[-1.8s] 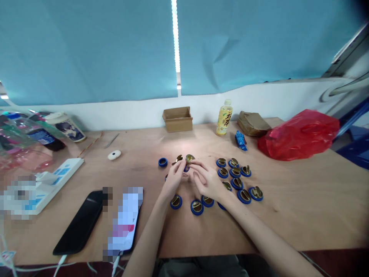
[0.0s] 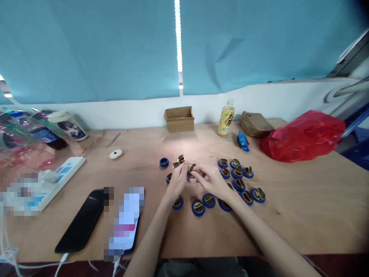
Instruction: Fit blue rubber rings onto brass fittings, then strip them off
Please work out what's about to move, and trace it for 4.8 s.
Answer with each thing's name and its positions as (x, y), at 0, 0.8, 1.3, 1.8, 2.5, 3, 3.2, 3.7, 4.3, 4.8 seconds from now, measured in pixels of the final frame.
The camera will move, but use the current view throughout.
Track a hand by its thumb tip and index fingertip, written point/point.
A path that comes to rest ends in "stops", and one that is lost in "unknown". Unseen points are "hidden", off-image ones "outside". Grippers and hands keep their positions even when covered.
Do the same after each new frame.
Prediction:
brass fitting: (191, 168) (190, 162) (194, 168) (190, 172) (186, 173) (182, 169) stops
blue rubber ring: (190, 174) (191, 166) (190, 169) (185, 166) (179, 167) (174, 164) (174, 164) (193, 168) (197, 171) (196, 169)
left hand: (189, 161)/(192, 173) (189, 161)/(191, 163) (198, 174)/(197, 165) (190, 176)/(193, 169) (189, 177)/(187, 170) (183, 173)/(182, 170) (184, 169)/(183, 168) (192, 164)/(186, 163) (196, 168)/(190, 167) (195, 167)/(190, 167)
right hand: (193, 173)/(194, 177) (206, 160)/(208, 169) (205, 168)/(201, 161) (204, 166)/(201, 167) (203, 168)/(200, 169) (203, 168)/(200, 170) (203, 168)/(199, 169) (201, 160)/(197, 162) (200, 162)/(202, 168) (206, 157)/(209, 166)

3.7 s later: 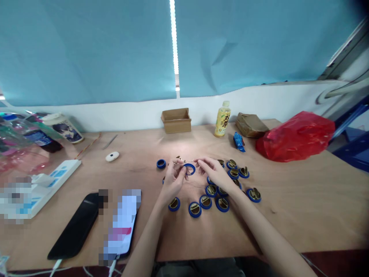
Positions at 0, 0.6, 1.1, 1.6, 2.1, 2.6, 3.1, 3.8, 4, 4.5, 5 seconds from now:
blue rubber ring: (189, 169) (193, 172) (193, 171) (166, 159) (160, 163) stops
blue rubber ring: (164, 181) (164, 181) (164, 181) (164, 181) (164, 181) (164, 181) (164, 181) (164, 181) (164, 181) (169, 180) (172, 178)
left hand: (189, 166)/(183, 165) (192, 170)/(187, 168) (191, 169)/(187, 169) (166, 159)/(162, 156) (158, 162)/(157, 158) (157, 161)/(157, 158) (162, 162)/(158, 159) (164, 164)/(160, 160) (162, 163)/(158, 159) (168, 179)/(174, 175) (171, 175)/(171, 178)
right hand: (198, 162)/(193, 164) (196, 163)/(198, 169) (202, 159)/(206, 168) (224, 145)/(224, 153) (222, 154)/(219, 154) (215, 158)/(214, 162) (213, 160)/(212, 163) stops

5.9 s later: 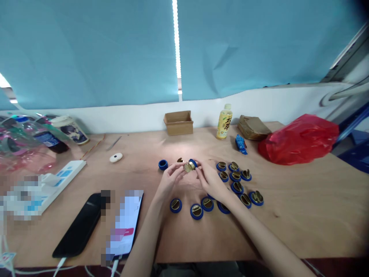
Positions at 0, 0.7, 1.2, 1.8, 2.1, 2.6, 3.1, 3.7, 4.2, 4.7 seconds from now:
left hand: (185, 167)/(186, 165) (191, 170)/(191, 163) (192, 173)/(192, 165) (192, 173)/(191, 166) (193, 173)/(193, 167) (192, 172)/(192, 165) (191, 173)/(192, 167) stops
right hand: (197, 170)/(192, 161) (198, 168)/(193, 163) (195, 171)/(193, 164) (195, 171)/(193, 164) (196, 171)/(194, 168) (196, 172)/(198, 170) (196, 172)/(195, 168) stops

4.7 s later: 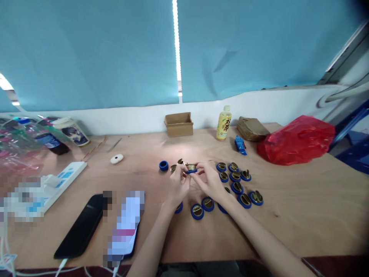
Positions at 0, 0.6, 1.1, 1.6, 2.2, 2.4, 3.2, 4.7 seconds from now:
brass fitting: (191, 167) (194, 171) (191, 167) (192, 169) (189, 168) (184, 165) (191, 176) (189, 177)
blue rubber ring: (191, 171) (188, 170) (184, 170) (183, 173) (180, 172) (176, 172) (189, 182) (171, 167)
left hand: (189, 174)/(187, 172) (189, 169)/(187, 168) (187, 167)/(189, 168) (189, 168)/(190, 171) (187, 166)/(188, 167) (182, 164)/(182, 162) (188, 179)/(194, 177) (173, 166)/(172, 163)
right hand: (193, 175)/(195, 169) (196, 167)/(197, 166) (193, 172)/(197, 161) (192, 176)/(194, 160) (197, 171)/(195, 164) (199, 168)/(197, 165) (199, 170)/(195, 170) (198, 172)/(194, 173)

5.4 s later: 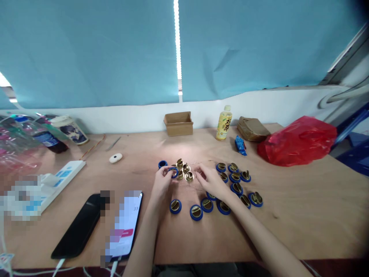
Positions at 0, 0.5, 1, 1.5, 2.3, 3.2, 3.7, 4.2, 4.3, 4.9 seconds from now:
blue rubber ring: (170, 167) (171, 167) (167, 163) (161, 162) stops
brass fitting: (175, 205) (175, 205) (175, 205) (175, 205) (175, 205) (176, 207) (194, 173) (193, 171) stops
blue rubber ring: (175, 207) (175, 207) (175, 207) (175, 207) (175, 207) (175, 209) (194, 173) (193, 170) (191, 168) (190, 168)
right hand: (197, 174)/(193, 174) (197, 174)/(193, 174) (196, 174)/(192, 174) (197, 176)/(193, 176) (190, 185)/(185, 185) (182, 208)/(176, 211) (198, 173)/(193, 170) (197, 174)/(191, 171) (195, 175)/(189, 173) (195, 171)/(193, 165)

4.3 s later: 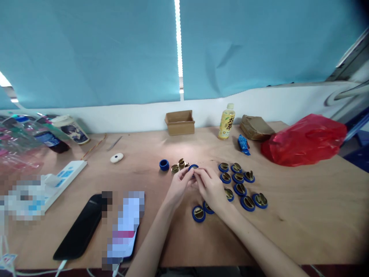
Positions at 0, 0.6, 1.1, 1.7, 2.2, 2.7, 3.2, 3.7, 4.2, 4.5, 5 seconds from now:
left hand: (194, 169)/(196, 168) (196, 172)/(196, 165) (200, 180)/(199, 167) (200, 180)/(199, 168) (198, 179)/(197, 169) (201, 183)/(199, 171) (201, 181)/(196, 170) (199, 179)/(198, 169) (199, 179)/(198, 169) (197, 176)/(195, 167) (191, 170)/(191, 162)
right hand: (198, 175)/(192, 173) (198, 172)/(195, 166) (198, 172)/(196, 168) (198, 172)/(196, 168) (197, 174)/(192, 169) (198, 176)/(195, 173) (198, 173)/(197, 172) (199, 172)/(198, 171) (201, 176)/(199, 176) (200, 175)/(197, 176) (202, 171)/(197, 169)

